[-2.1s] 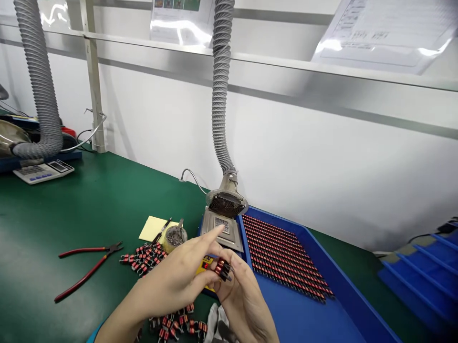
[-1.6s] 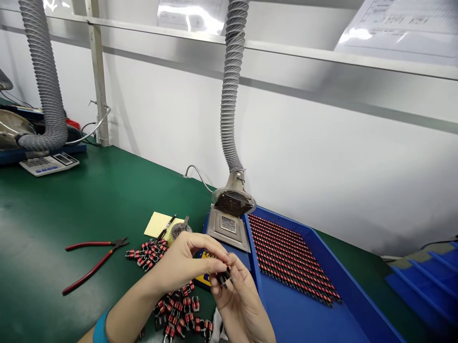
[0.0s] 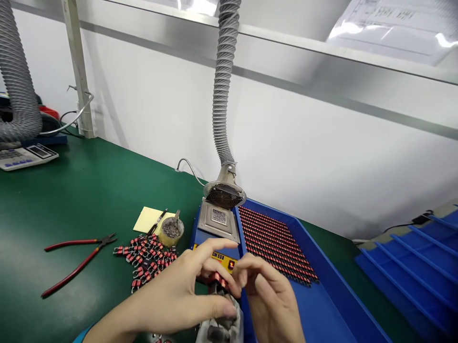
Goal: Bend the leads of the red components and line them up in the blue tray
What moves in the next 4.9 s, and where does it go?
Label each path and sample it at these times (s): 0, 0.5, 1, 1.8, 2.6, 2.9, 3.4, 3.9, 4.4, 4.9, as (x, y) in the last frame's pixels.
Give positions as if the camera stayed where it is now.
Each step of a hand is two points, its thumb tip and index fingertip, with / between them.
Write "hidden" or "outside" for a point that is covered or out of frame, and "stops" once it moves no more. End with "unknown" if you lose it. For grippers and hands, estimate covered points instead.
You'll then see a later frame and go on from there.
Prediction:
red and black coil component: (220, 281) (217, 279) (210, 269) (209, 273) (201, 266) (202, 266) (200, 263) (200, 263) (202, 272) (204, 279)
left hand: (234, 313)/(238, 245) (229, 307)/(238, 254) (223, 276)/(234, 256) (226, 277)/(242, 265) (224, 262)/(223, 274) (225, 265)/(224, 282) (225, 264)/(224, 277) (227, 262)/(223, 276) (221, 268)/(223, 283) (222, 271)/(230, 284)
right hand: (256, 270)/(241, 271) (232, 268)/(228, 281) (233, 266)/(227, 277) (225, 267)/(221, 269) (227, 267)/(224, 273) (225, 266)/(225, 274) (227, 267)/(226, 276) (227, 267)/(227, 276) (230, 276)/(221, 272) (233, 278)/(227, 282)

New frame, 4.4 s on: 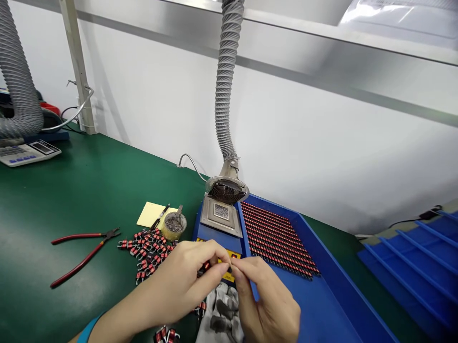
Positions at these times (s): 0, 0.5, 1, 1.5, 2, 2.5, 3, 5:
red and black coil component: (205, 266) (207, 272) (209, 279) (209, 281) (209, 281) (208, 281) (210, 282) hidden
left hand: (225, 261)/(227, 276) (226, 265)/(234, 278) (230, 272)/(236, 286) (229, 273)/(234, 287) (228, 272)/(234, 285) (229, 269)/(233, 284) (230, 275)/(233, 293) unknown
right hand: (233, 269)/(224, 265) (236, 272)/(231, 275) (239, 276)/(235, 280) (239, 275)/(235, 280) (239, 274)/(235, 281) (238, 278)/(236, 275) (236, 284)/(239, 277) (227, 202)/(233, 203)

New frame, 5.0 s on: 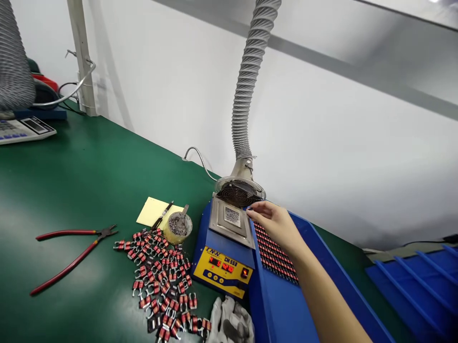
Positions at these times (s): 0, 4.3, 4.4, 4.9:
red and black coil component: hidden (132, 247) (161, 249) (283, 321)
right hand: (246, 210)/(250, 209) (277, 313)/(265, 298) (271, 312)/(257, 291) (282, 305)/(281, 285)

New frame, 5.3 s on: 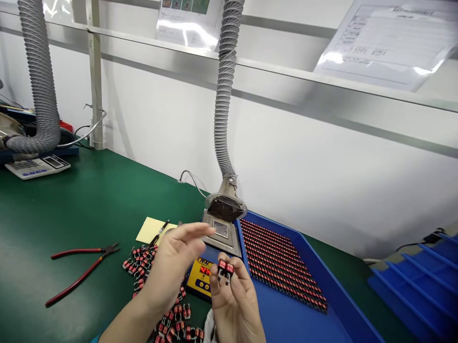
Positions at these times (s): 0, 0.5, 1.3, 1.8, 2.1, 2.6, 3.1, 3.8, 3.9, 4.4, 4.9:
red and black coil component: (226, 269) (230, 290) (225, 287) (212, 280) (208, 279) hidden hidden hidden hidden hidden hidden
left hand: (214, 244)/(212, 230) (240, 314)/(240, 261) (232, 305)/(242, 272) (231, 279)/(230, 295) (229, 278)/(231, 292) (229, 281)/(236, 296) stops
right hand: (231, 274)/(231, 264) (247, 281)/(239, 289) (240, 278)/(234, 289) (234, 283)/(232, 289) (236, 284)/(234, 292) (241, 284)/(233, 293) (242, 290)/(236, 292) (242, 288)/(244, 282) (243, 289)/(245, 284) (254, 287)/(248, 311) (261, 283)/(247, 305)

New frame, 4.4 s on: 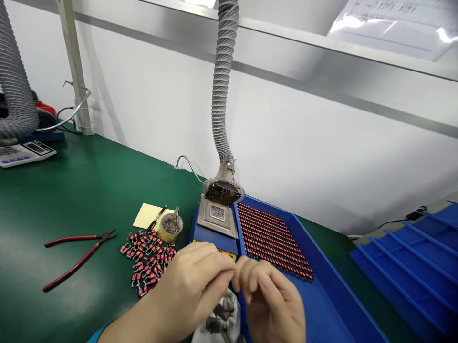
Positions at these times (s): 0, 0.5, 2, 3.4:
left hand: (227, 265)/(234, 281) (227, 265)/(233, 279) (231, 270)/(236, 284) (233, 273)/(235, 289)
right hand: (253, 270)/(247, 293) (260, 266)/(245, 287) (241, 270)/(235, 277) (240, 279)/(240, 277)

